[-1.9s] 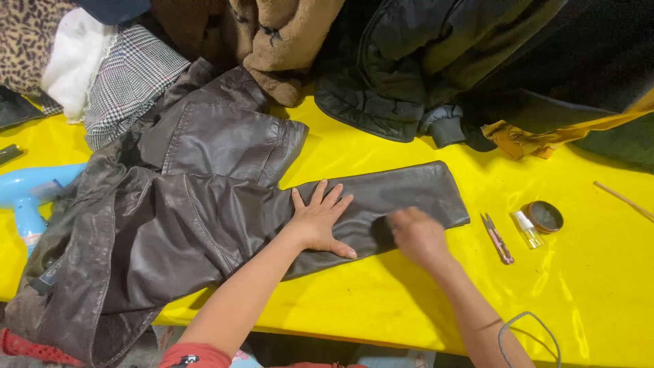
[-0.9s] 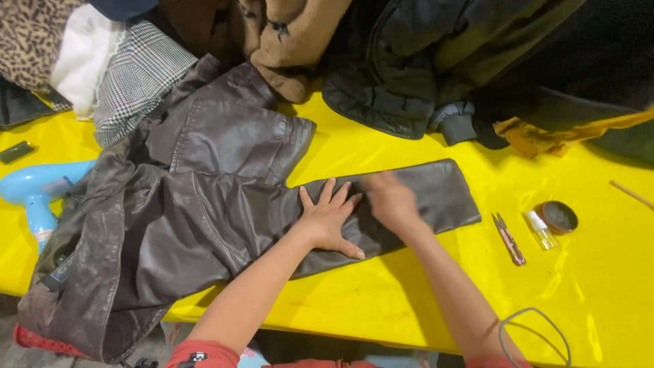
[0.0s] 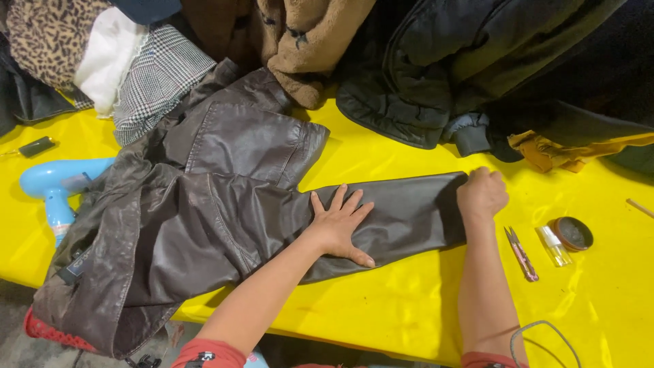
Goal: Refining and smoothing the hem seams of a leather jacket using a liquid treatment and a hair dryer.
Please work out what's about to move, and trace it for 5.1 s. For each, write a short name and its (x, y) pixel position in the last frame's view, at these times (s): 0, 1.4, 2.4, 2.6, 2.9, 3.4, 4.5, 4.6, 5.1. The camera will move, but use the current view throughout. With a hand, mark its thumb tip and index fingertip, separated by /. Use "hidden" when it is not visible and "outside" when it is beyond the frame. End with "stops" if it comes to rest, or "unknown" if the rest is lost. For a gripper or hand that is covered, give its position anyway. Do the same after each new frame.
small gray rubbing pad: hidden (409, 239) (372, 204) (374, 196) (377, 184) (481, 176) (439, 204) (481, 198) (492, 188)
left hand: (375, 268)/(370, 206) (377, 267)/(370, 204) (378, 266)/(365, 197) (377, 267)/(363, 197) (382, 260)/(361, 195) (333, 193)/(324, 183) (322, 182)/(320, 188) (329, 181)/(326, 185) (344, 200)/(347, 191)
right hand: (473, 182)/(476, 180) (419, 246)/(414, 235) (376, 214)/(373, 201) (431, 197)/(433, 185) (379, 193)/(378, 177) (478, 182)/(482, 171) (439, 216)/(440, 204) (476, 204)/(484, 190) (487, 190)/(495, 182)

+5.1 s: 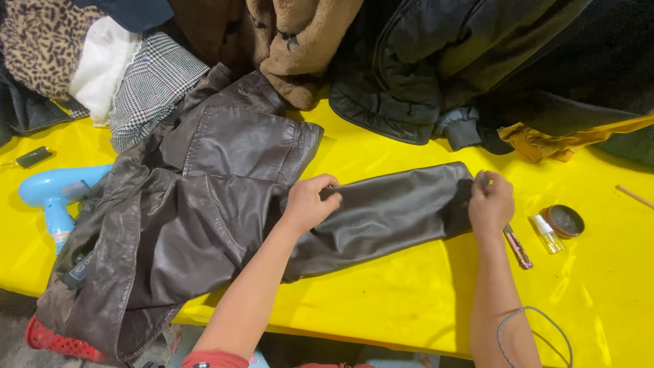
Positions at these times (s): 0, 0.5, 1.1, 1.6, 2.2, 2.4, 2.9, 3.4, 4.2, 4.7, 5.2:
small gray rubbing pad: (482, 181) (440, 174) (492, 172) (480, 158) (495, 170) (534, 167) (534, 164) (476, 179) (443, 187) (435, 197) (400, 197)
left hand: (338, 197)/(341, 188) (346, 234)/(358, 237) (345, 229)/(361, 229) (349, 228)/(359, 232) (354, 216)/(358, 212) (345, 193)/(345, 198) (350, 200)/(349, 201) (367, 240)/(355, 234) (377, 236)/(370, 220) (364, 232)/(366, 211) (374, 241)/(364, 211)
right hand: (478, 183)/(485, 175) (435, 179)/(439, 167) (492, 174)/(496, 168) (483, 159)/(484, 146) (496, 169)/(498, 164) (538, 167)/(546, 168) (540, 157)/(543, 155) (472, 177)/(478, 178) (441, 189)/(445, 180) (438, 209)/(449, 189) (407, 207)/(407, 201)

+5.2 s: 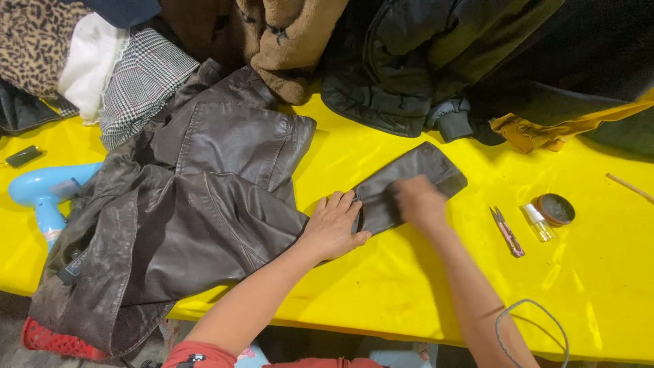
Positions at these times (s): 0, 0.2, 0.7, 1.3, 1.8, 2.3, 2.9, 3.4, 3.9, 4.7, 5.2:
small gray rubbing pad: (394, 189) (473, 171) (426, 172) (442, 162) (428, 170) (475, 158) (453, 169) (396, 181) (380, 188) (463, 174) (490, 154)
left hand: (368, 234)/(358, 204) (370, 235)/(360, 203) (370, 237)/(361, 207) (369, 238)/(367, 213) (369, 248)/(368, 212) (357, 202)/(355, 202) (351, 217)/(347, 219) (349, 218)/(344, 218) (351, 217)/(344, 219) (378, 228)/(376, 225) (363, 219)/(355, 228)
right hand: (402, 199)/(402, 193) (472, 173)/(477, 166) (426, 179)/(429, 174) (441, 174)/(445, 165) (429, 178)/(434, 174) (474, 159)/(473, 156) (449, 173)/(456, 167) (399, 187)/(402, 181) (385, 194)/(383, 185) (453, 179)/(458, 171) (483, 155)/(491, 151)

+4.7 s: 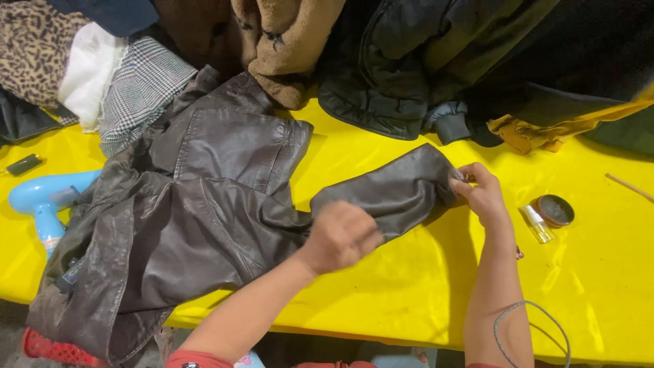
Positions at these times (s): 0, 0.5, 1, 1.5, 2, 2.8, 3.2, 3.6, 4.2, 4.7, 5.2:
small gray rubbing pad: (460, 177) (486, 157) (466, 157) (427, 172) (447, 172) (373, 200) (451, 171) (485, 167) (451, 167) (435, 183) (454, 180)
left hand: (375, 233)/(373, 230) (361, 223)/(352, 233) (348, 221)/(370, 214) (353, 223)/(366, 204) (351, 227)/(360, 196) (350, 230)/(359, 195) (368, 239)/(376, 226) (340, 207)/(330, 189) (374, 243)/(365, 192) (371, 254)/(355, 199) (370, 253)/(350, 196)
right hand: (450, 183)/(455, 174) (479, 158)/(488, 154) (465, 156)/(469, 153) (439, 173)/(434, 167) (447, 176)/(449, 171) (372, 209)/(373, 198) (443, 175)/(450, 169) (489, 161)/(486, 158) (446, 170)/(449, 161) (438, 182)/(437, 175) (447, 185)/(457, 178)

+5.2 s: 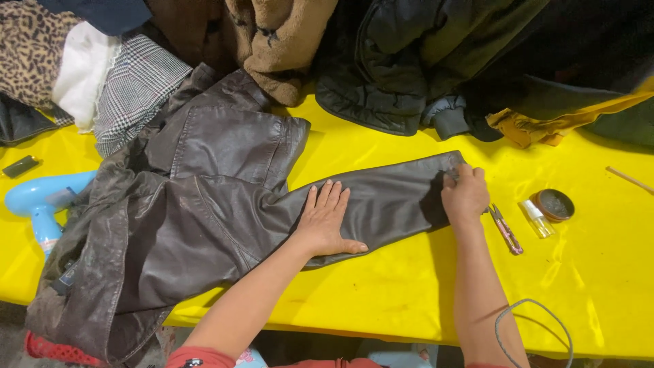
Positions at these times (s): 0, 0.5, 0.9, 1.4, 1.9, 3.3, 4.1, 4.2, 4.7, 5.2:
small gray rubbing pad: (452, 175) (448, 180) (464, 175) (384, 169) (505, 187) (506, 200) stops
small clear spray bottle: (536, 218) (536, 218) (536, 218) (536, 218) hidden (527, 196) (447, 149) (408, 163) (396, 153) (469, 125)
left hand: (367, 249)/(347, 192) (366, 249)/(344, 191) (325, 189)/(314, 184) (321, 198)/(315, 203) (316, 192)/(309, 187) (315, 183)/(308, 182) (314, 184)/(313, 185) stops
right hand: (444, 179)/(455, 173) (445, 185)/(453, 178) (455, 178)/(465, 171) (386, 175)/(389, 165) (504, 186)/(513, 184) (528, 200)/(530, 203) (433, 154)/(470, 111) (402, 180)/(405, 151) (388, 163)/(395, 137) (460, 130)/(486, 96)

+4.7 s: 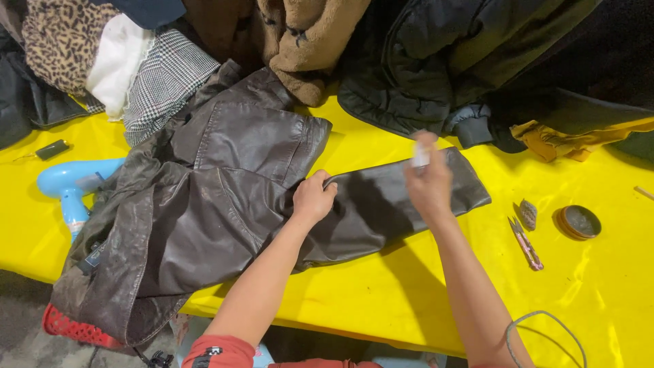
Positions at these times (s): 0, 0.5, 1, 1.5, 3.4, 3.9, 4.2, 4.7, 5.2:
small clear spray bottle: (421, 157) (498, 134) (512, 158) (465, 181) (489, 145) (467, 156) (485, 166) (545, 194) (538, 216)
right hand: (409, 168)/(419, 142) (485, 139)/(516, 106) (491, 161)/(514, 136) (449, 191)/(461, 171) (470, 152)/(495, 120) (448, 168)/(459, 140) (470, 175)/(491, 147) (534, 198)/(548, 185) (538, 217)/(544, 221)

